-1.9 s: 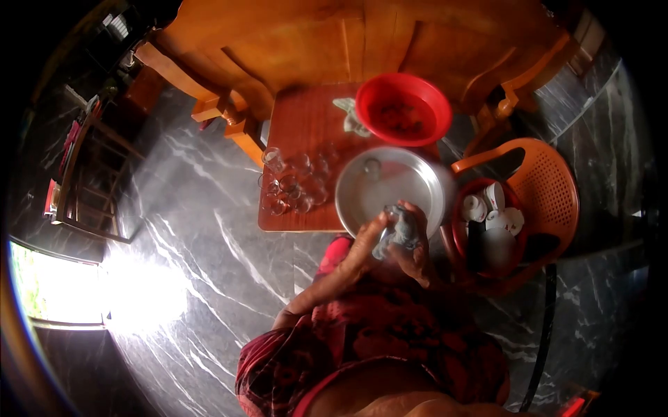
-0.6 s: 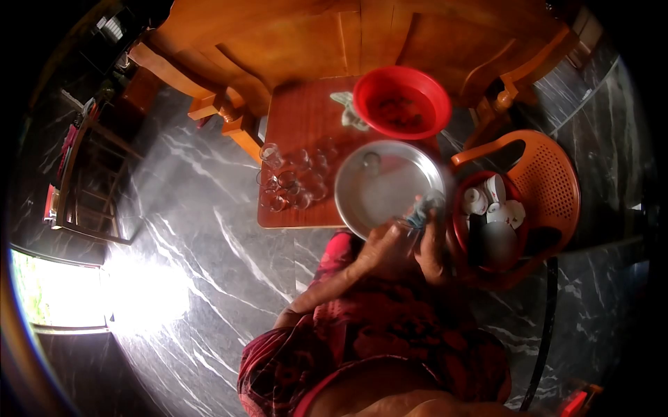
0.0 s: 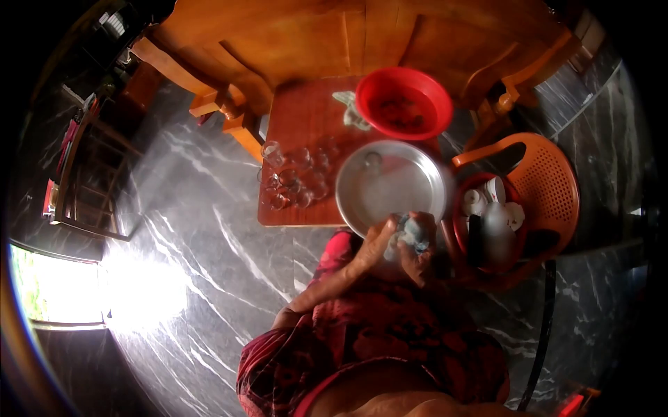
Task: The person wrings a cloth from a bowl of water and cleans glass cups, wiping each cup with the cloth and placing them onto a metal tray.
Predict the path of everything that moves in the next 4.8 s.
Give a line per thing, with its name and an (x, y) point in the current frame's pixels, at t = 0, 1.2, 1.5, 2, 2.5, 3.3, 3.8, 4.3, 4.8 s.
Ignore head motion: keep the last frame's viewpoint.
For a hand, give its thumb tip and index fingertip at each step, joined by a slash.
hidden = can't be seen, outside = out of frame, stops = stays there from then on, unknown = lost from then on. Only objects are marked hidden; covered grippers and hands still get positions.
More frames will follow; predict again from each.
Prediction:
blue-grey cloth: (410, 235) (419, 248) (414, 256) (419, 246) (413, 239) (414, 233) (415, 234) (418, 235) (416, 245)
clear glass cup: (397, 231) (399, 246) (404, 251) (404, 241) (402, 239) (403, 231) (402, 231) (405, 231) (402, 237)
left hand: (391, 221)/(400, 217) (407, 265)/(410, 234) (415, 266)/(413, 238) (410, 236)/(403, 233) (418, 241)/(406, 225) (401, 226)/(400, 226) (413, 236)/(399, 220) (414, 249)/(402, 215) (409, 230)/(399, 221)
right hand: (393, 241)/(412, 213) (418, 249)/(425, 233) (409, 256)/(416, 235) (413, 248)/(414, 224) (400, 241)/(403, 226) (413, 238)/(422, 222) (403, 242)/(414, 231) (413, 239)/(416, 231) (401, 243)/(411, 229)

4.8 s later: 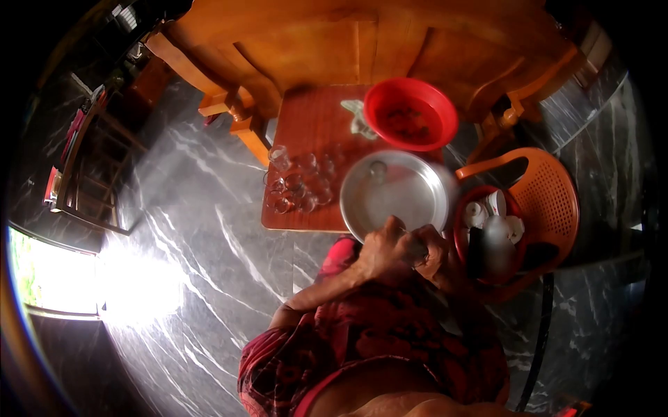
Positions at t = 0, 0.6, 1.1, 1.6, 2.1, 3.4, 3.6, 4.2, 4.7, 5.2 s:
blue-grey cloth: (419, 253) (424, 271) (443, 204) (400, 227) (410, 225) (421, 219) (423, 212) (424, 240) (419, 246) (430, 252)
clear glass cup: (405, 245) (407, 252) (399, 222) (396, 238) (401, 234) (406, 232) (406, 229) (400, 241) (397, 242) (410, 249)
left hand: (412, 238)/(402, 229) (410, 261)/(413, 239) (394, 224)/(404, 224) (400, 234)/(403, 224) (390, 214)/(411, 218) (405, 230)/(411, 226) (403, 224)/(406, 220) (398, 238)/(402, 231) (400, 247)/(400, 225) (414, 253)/(412, 241)
right hand: (404, 250)/(414, 238) (409, 270)/(406, 257) (451, 222)/(453, 210) (397, 245)/(408, 231) (423, 235)/(429, 227) (432, 210)/(425, 201) (443, 198)/(425, 192) (429, 253)/(420, 224) (427, 253)/(422, 236) (425, 252)/(427, 223)

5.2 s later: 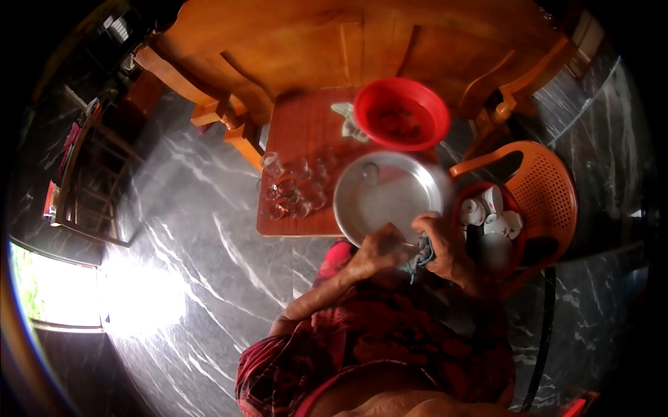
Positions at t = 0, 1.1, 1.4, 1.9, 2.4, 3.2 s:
blue-grey cloth: (422, 253) (403, 283) (407, 249) (400, 268) (425, 271) (382, 237)
clear glass cup: (402, 251) (395, 245) (394, 243) (391, 246) (405, 249) (382, 246)
left hand: (405, 255)/(403, 242) (407, 258)/(404, 242) (392, 234)/(388, 226) (395, 249)/(387, 233) (400, 258)/(408, 232) (370, 222)/(383, 219)
right hand: (418, 253)/(417, 225) (386, 252)/(384, 238) (402, 238)/(405, 230) (390, 251)/(392, 238) (401, 246)/(404, 242) (379, 242)/(383, 216)

